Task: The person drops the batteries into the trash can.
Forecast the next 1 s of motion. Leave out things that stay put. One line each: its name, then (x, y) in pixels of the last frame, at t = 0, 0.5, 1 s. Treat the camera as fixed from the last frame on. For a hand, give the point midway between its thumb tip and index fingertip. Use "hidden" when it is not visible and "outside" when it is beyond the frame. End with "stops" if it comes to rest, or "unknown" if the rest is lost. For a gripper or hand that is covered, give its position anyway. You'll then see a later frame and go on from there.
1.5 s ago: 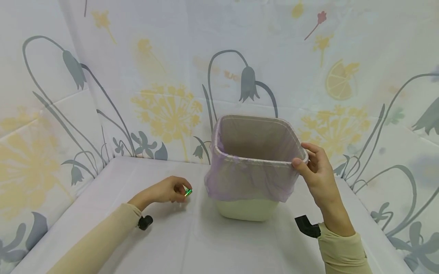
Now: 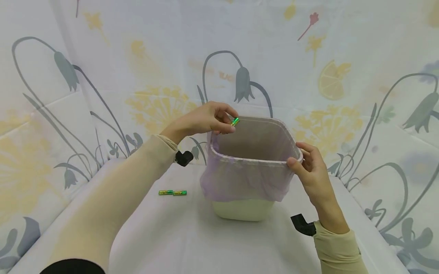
green and gold battery: (235, 122) (254, 132) (252, 138)
left hand: (238, 125) (257, 135) (255, 141)

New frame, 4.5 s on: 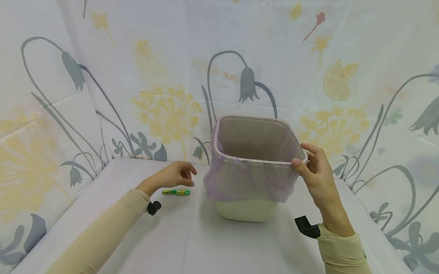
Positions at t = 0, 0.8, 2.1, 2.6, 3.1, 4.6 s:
green and gold battery: (183, 193) (183, 193) (187, 193) (187, 194) (188, 195) (192, 169)
left hand: (197, 180) (190, 189) (191, 195) (192, 196) (192, 196) (196, 168)

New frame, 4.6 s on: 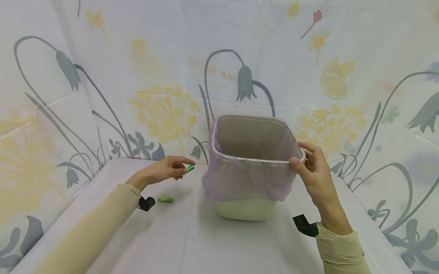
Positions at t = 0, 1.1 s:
green and gold battery: (189, 169) (227, 107)
left hand: (194, 168) (231, 109)

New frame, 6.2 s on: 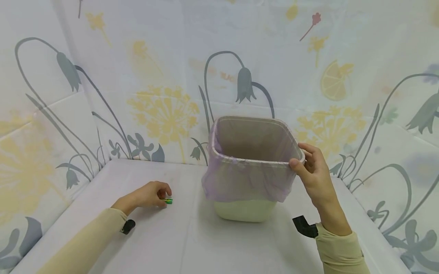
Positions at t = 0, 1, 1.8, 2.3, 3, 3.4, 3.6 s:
green and gold battery: (167, 201) (168, 201) (168, 199) (174, 190) (186, 149) (201, 127) (215, 122)
left hand: (170, 201) (172, 202) (173, 201) (178, 192) (192, 152) (205, 131) (219, 126)

